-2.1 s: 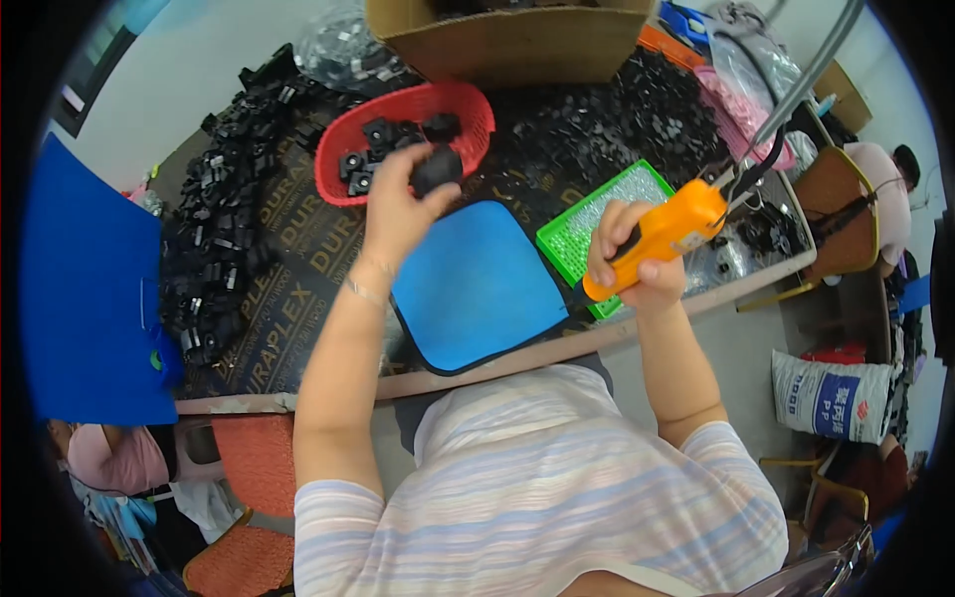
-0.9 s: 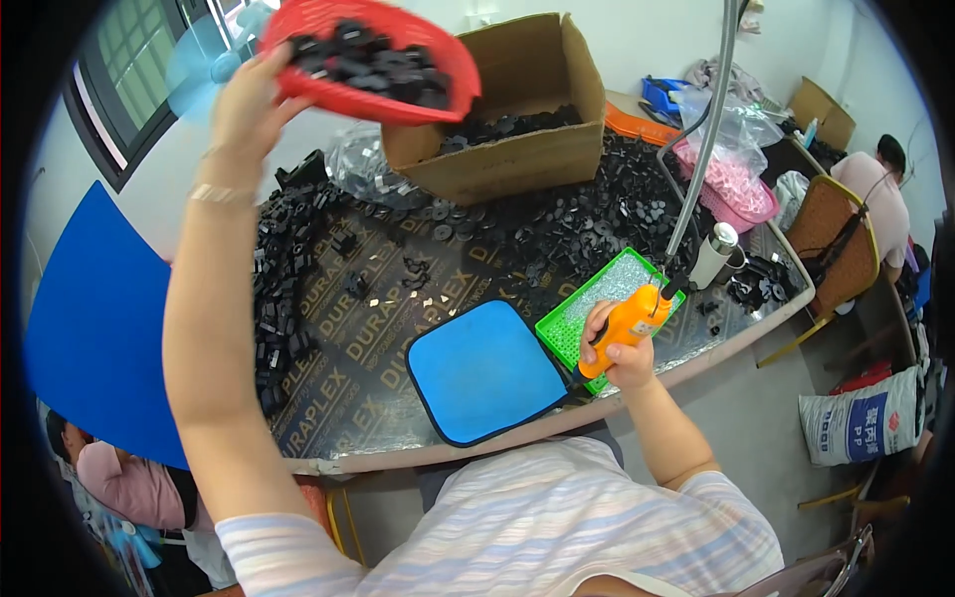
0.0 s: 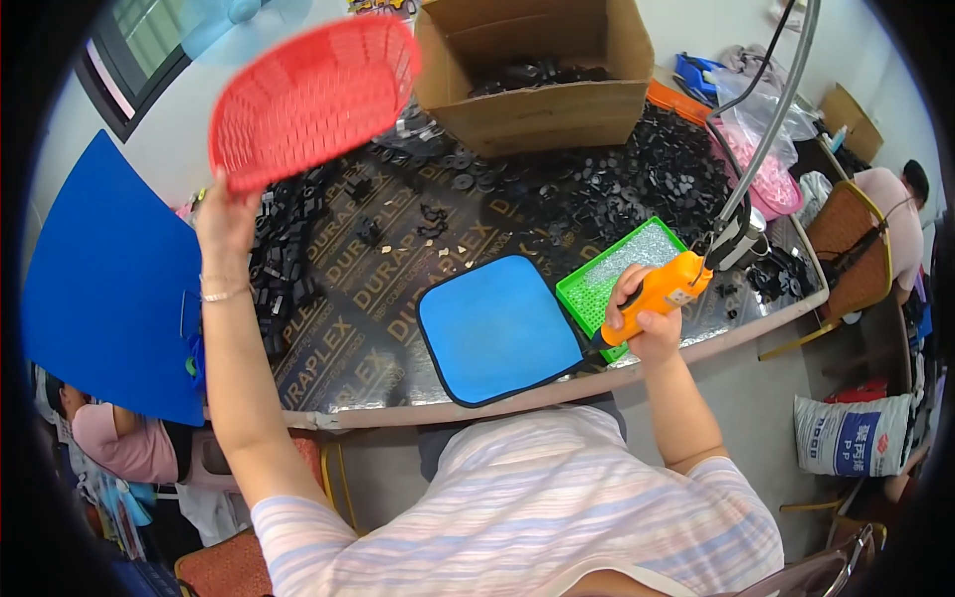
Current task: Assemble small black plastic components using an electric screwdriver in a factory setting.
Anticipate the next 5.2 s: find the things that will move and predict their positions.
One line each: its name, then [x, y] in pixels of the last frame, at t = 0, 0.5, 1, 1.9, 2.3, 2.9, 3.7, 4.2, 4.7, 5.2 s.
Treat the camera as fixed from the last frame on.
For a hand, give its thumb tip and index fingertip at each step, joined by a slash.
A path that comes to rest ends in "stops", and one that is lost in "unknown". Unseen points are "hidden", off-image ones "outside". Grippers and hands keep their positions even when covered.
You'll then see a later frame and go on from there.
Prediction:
red plastic basket: [313, 101] [494, 246] [508, 256] [500, 240] [442, 205] [301, 175] [293, 153] [305, 175] [331, 207] [387, 228]
orange electric screwdriver: [657, 297] [644, 286] [647, 271] [611, 258] stops
left hand: [220, 166]/[235, 153] [395, 255]/[412, 273] [445, 227]/[437, 180] [405, 264]/[397, 256] [449, 323]/[424, 283] [289, 199]/[261, 186] [279, 168]/[276, 141] [270, 200]/[276, 161] [275, 223]/[298, 179] [348, 283]/[333, 245]
right hand: [639, 319]/[627, 290] [637, 308]/[628, 279] [650, 308]/[637, 280] [569, 270]/[559, 262] [491, 245]/[487, 235] [504, 252]/[490, 215] [509, 284]/[505, 262] [507, 277]/[501, 257] [519, 258]/[512, 243] [760, 232]/[751, 215]

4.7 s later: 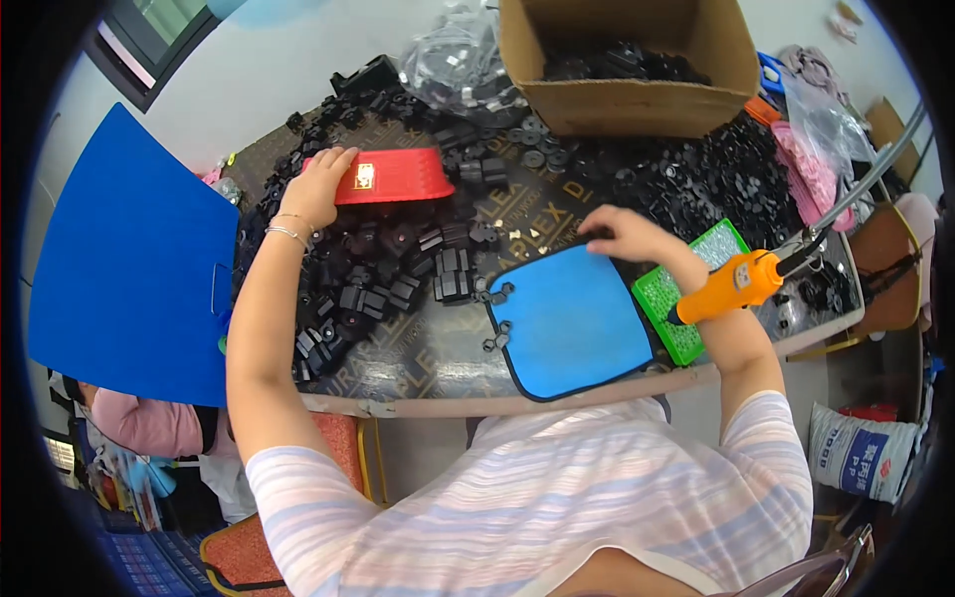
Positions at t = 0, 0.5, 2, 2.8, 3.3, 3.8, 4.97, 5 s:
red plastic basket: [385, 176] [460, 207] [582, 207] stops
black plastic housing: hidden hidden [514, 323] [577, 354] [533, 352] [538, 357] [547, 353] [546, 353]
small black plastic clip: hidden hidden [559, 323] [586, 329] [580, 338] [545, 367] hidden hidden
left hand: [325, 194]/[352, 146] [424, 271]/[404, 226] [511, 340]/[506, 303] [587, 370]/[570, 327] [527, 374]/[523, 326] [537, 370]/[520, 325] [555, 370]/[511, 313] [554, 367]/[510, 313]
right hand: [593, 246]/[585, 229] [828, 259]/[822, 241] [565, 321]/[561, 311] [590, 336]/[596, 318] [587, 343]/[585, 330] [565, 368]/[555, 362] [551, 349]/[548, 322] [550, 349]/[546, 325]

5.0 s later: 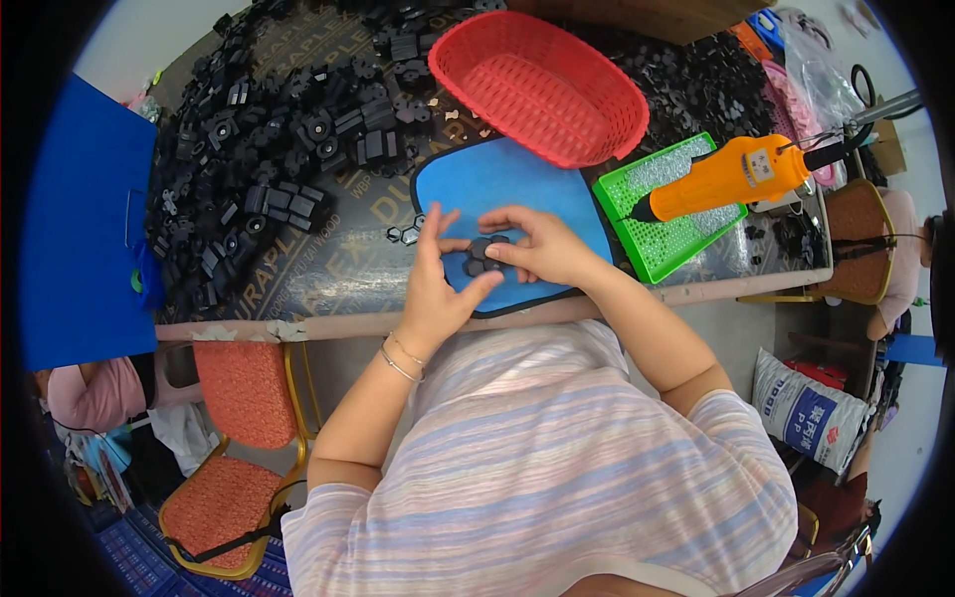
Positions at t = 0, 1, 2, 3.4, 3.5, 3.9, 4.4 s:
black plastic housing: [485, 257] [576, 198] stops
black plastic housing: hidden hidden hidden [487, 243] [487, 244] [519, 237] [534, 202]
small black plastic clip: [403, 233] [473, 246] [508, 254] hidden hidden hidden hidden
left hand: [494, 275]/[441, 206] [474, 259]/[476, 253] [380, 180]/[367, 136] [502, 283]/[466, 190] [505, 285]/[466, 188] [489, 270]/[457, 196] [428, 194]/[430, 193]
right hand: [490, 253]/[485, 223] [498, 276]/[474, 260] [533, 261]/[516, 247] [509, 279]/[501, 186] [513, 285]/[497, 191] [529, 269]/[516, 218] [522, 257]/[507, 225]

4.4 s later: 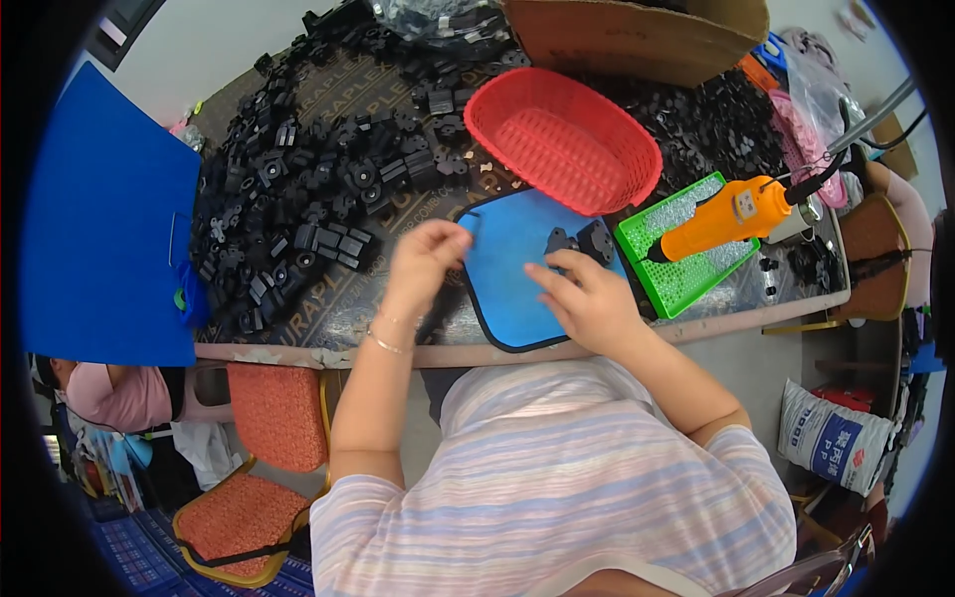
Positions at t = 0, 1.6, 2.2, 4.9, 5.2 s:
left hand: [466, 241]/[468, 240] [506, 232]/[537, 233] [527, 281]/[519, 241] [156, 309]/[123, 241] [418, 184]/[380, 149]
right hand: [550, 297]/[537, 268] [573, 305]/[552, 290] [557, 323]/[539, 316] [559, 361]/[549, 353] [743, 228]/[764, 211]

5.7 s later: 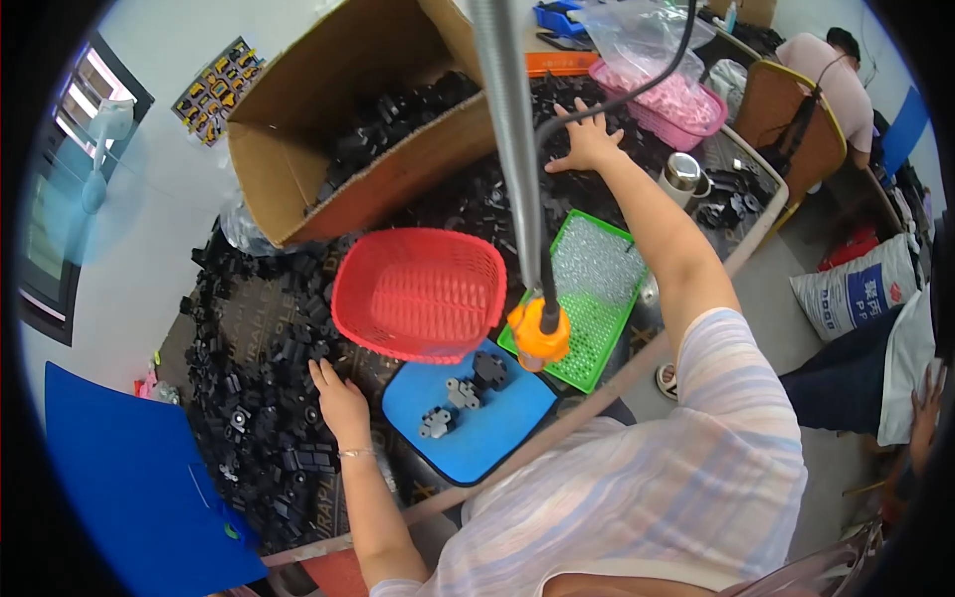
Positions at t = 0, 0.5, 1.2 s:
left hand: [344, 382]/[320, 361] [352, 417]/[322, 395] [370, 420]/[339, 398]
right hand: [552, 173]/[559, 108] [553, 164]/[548, 104] [545, 153]/[545, 115]

